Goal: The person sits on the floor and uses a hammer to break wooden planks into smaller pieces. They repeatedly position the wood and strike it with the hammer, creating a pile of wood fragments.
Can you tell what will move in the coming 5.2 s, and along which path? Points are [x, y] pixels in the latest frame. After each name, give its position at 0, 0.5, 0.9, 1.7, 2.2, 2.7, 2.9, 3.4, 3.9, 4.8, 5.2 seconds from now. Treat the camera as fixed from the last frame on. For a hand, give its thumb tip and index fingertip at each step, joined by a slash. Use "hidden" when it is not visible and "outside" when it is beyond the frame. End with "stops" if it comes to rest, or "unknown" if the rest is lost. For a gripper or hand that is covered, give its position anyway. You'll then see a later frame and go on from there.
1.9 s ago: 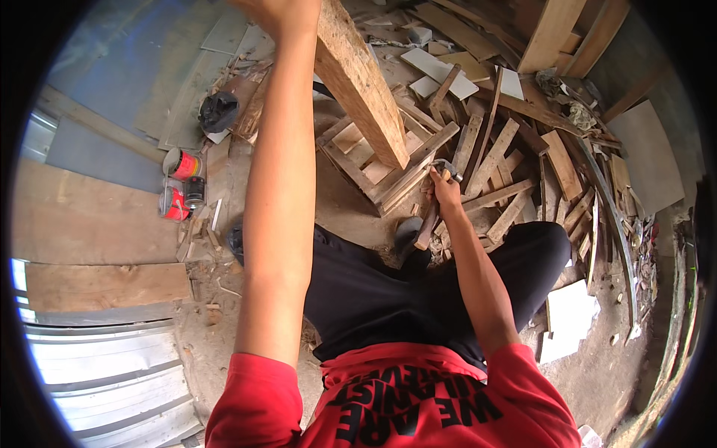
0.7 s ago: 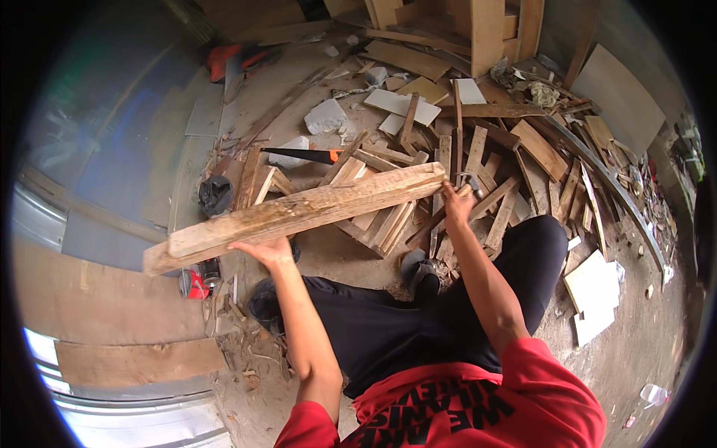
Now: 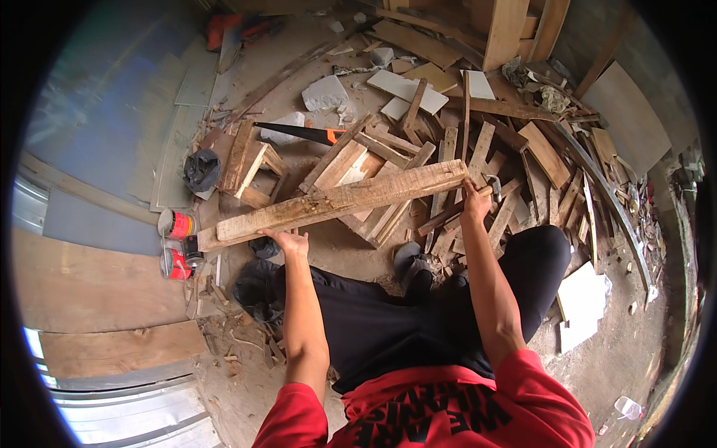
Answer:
long weathered double wooden plank: [336, 203] [347, 204] [355, 198] [341, 197] [332, 200] [331, 206] [333, 208] [331, 209] [329, 208] [334, 201] [333, 203]
claw hammer with wooden handle: [468, 202] [472, 206] [477, 220] [461, 227] [447, 192] [431, 108] [458, 153] [437, 129] [438, 130] [461, 156] [440, 164]
left hand: [258, 233]/[279, 226] [308, 237]/[299, 235] [423, 191]/[398, 158] [412, 159]/[383, 143] [405, 160]/[381, 138] stops
right hand: [467, 179]/[478, 187] [471, 179]/[476, 182] [479, 191]/[477, 198] [456, 205]/[461, 212] [440, 195]/[449, 186] [424, 119]/[438, 119] [453, 154]/[463, 156] [434, 130]/[444, 126] [444, 141]/[454, 137] [473, 142]/[460, 150] [440, 152]/[433, 169]

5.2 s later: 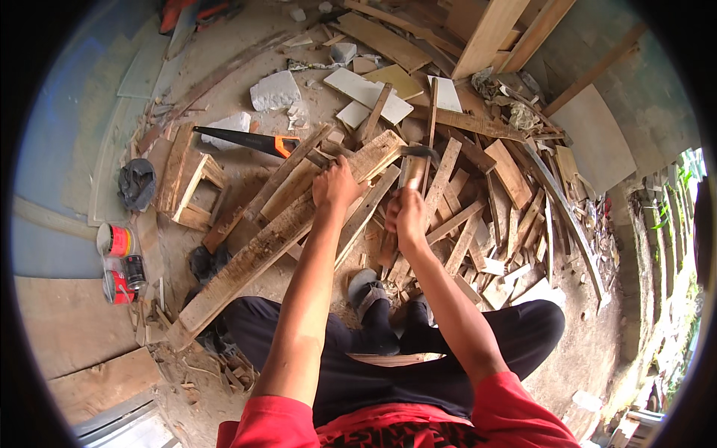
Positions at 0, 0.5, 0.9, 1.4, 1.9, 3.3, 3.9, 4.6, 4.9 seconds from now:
claw hammer with wooden handle: [408, 196] [424, 173] [415, 172] [422, 188] [431, 189] [425, 178] [456, 122] [452, 132] [432, 138]
right hand: [410, 183]/[399, 200] [419, 181]/[430, 187] [413, 180]/[426, 183] [419, 201]/[429, 195] [443, 177]/[420, 189] [420, 163]/[420, 187] [457, 108]/[441, 129] [447, 121]/[442, 142] [431, 121]/[432, 144]

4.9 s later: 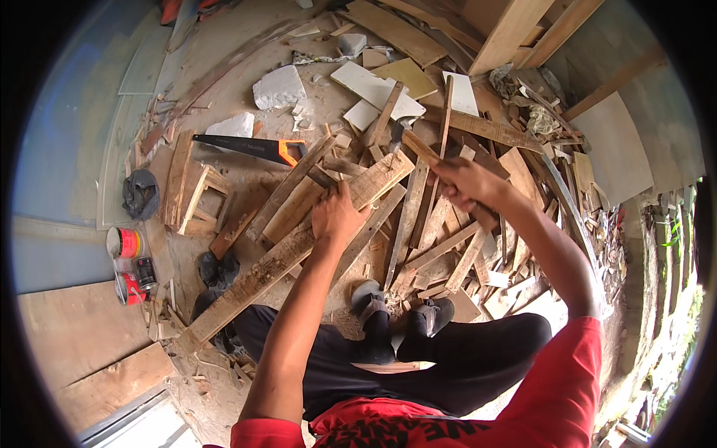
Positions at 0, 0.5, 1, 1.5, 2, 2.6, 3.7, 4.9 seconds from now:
claw hammer with wooden handle: [439, 168] [448, 133] [463, 98] [461, 149] [435, 207] [461, 148] [426, 156] [451, 168]
right hand: [439, 150]/[438, 173] [444, 127]/[448, 156] [464, 92]/[455, 116] [468, 144]/[458, 162] [439, 206]/[436, 224] [459, 148]/[452, 160] [428, 158]/[445, 161] [458, 166]/[450, 169]

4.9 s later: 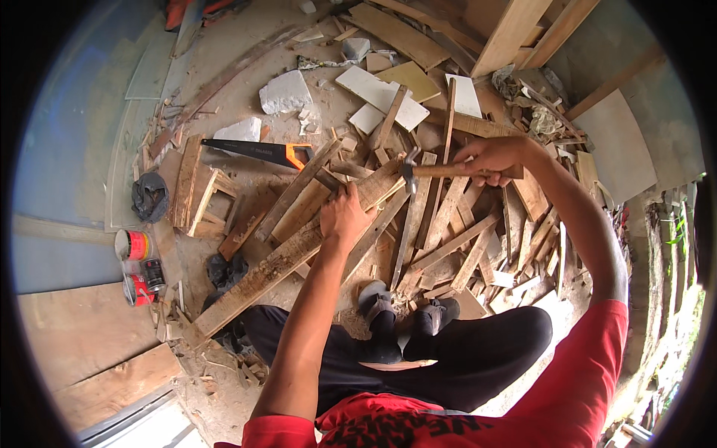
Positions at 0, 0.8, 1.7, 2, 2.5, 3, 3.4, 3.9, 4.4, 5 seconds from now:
long weathered double wooden plank: [295, 249] [302, 240] [301, 242] [302, 242] [303, 250] [295, 256] [286, 259] stops
claw hammer with wooden handle: [454, 170] [449, 115] [427, 115] [466, 188] [455, 289] [435, 289] [427, 277] [433, 232] [460, 228] [435, 246]
left hand: [373, 209]/[348, 183] [372, 210]/[347, 190] [371, 211]/[344, 195] [375, 210]/[350, 189] [382, 212]/[361, 189] [384, 222]/[349, 179] [363, 218]/[335, 178] [369, 223]/[345, 189] [371, 222]/[348, 194] [374, 223]/[349, 187]
right hand: [461, 168]/[453, 171] [455, 123]/[450, 129] [435, 131]/[433, 133] [473, 203]/[475, 207] [447, 305]/[445, 306] [427, 299]/[425, 301] [417, 297]/[425, 289] [426, 255]/[416, 264] [449, 252]/[435, 264] [435, 262]/[424, 280]

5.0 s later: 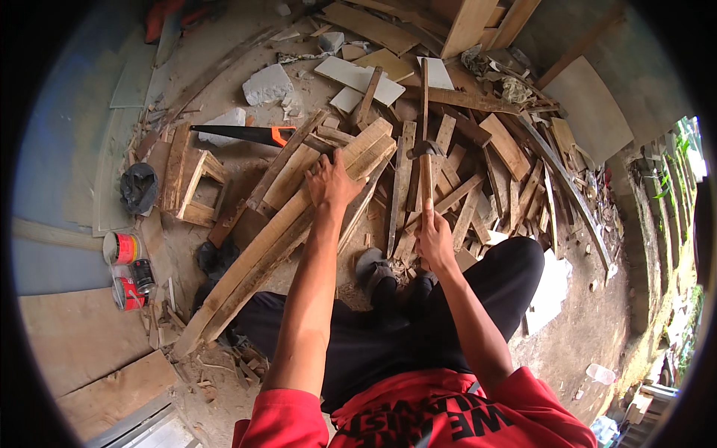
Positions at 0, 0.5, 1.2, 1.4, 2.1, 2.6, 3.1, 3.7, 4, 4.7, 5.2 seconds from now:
long weathered double wooden plank: [282, 230] [264, 211] [284, 206] [277, 208] [270, 210] [273, 211] [273, 211] [272, 209] [273, 209] [280, 206] [267, 205]
claw hammer with wooden handle: [427, 190] [444, 230] [436, 222] [426, 214] [407, 168] [447, 167] [404, 166] [431, 171] [397, 168] [430, 161] [420, 177]
left hand: [364, 181]/[336, 148] [343, 153]/[320, 135] [377, 188]/[342, 159] [375, 186]/[341, 153] [359, 163]/[328, 140] [360, 162]/[327, 138] [362, 160]/[329, 139] [356, 154]/[321, 130] [360, 159]/[327, 136] [356, 160]/[323, 138] [352, 145]/[319, 128]
right hand: [430, 205]/[421, 228] [443, 244]/[433, 262] [433, 244]/[425, 256] [425, 234]/[419, 244] [406, 191]/[398, 206] [422, 188]/[407, 190] [407, 179]/[398, 198] [425, 186]/[409, 204] [407, 180]/[394, 198] [429, 177]/[407, 190] [413, 186]/[408, 207]

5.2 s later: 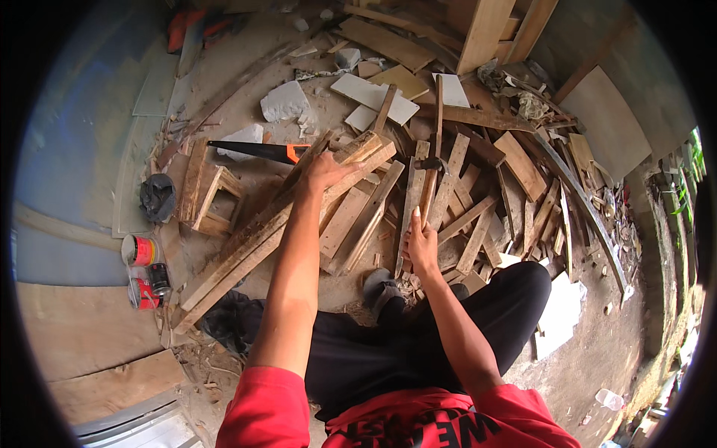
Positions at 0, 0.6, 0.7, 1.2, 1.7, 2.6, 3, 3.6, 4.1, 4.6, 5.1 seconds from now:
long weathered double wooden plank: [278, 224] [288, 203] [287, 203] [288, 200] [295, 207] [289, 229] [300, 234] [324, 222] [313, 225] [316, 225] [315, 231]
claw hammer with wooden handle: [426, 202] [431, 237] [433, 236] [427, 238] [432, 233] [422, 253] [448, 233] [468, 263] [499, 270] [439, 270] [449, 262]
left hand: [361, 168]/[330, 150] [346, 156]/[327, 160] [346, 157]/[327, 161] [341, 147]/[323, 156] [358, 168]/[338, 175] [371, 229]/[347, 215] [386, 255]/[364, 215] [407, 231]/[384, 196] [386, 221]/[360, 178] [378, 216]/[341, 181] [395, 232]/[372, 194]
right hand: [418, 211]/[413, 232] [421, 253]/[414, 274] [422, 252]/[415, 273] [419, 252]/[411, 273] [424, 248]/[415, 269] [418, 243]/[402, 262] [435, 238]/[430, 245] [466, 283]/[451, 292] [487, 294]/[471, 305] [435, 301]/[434, 306] [445, 286]/[447, 294]

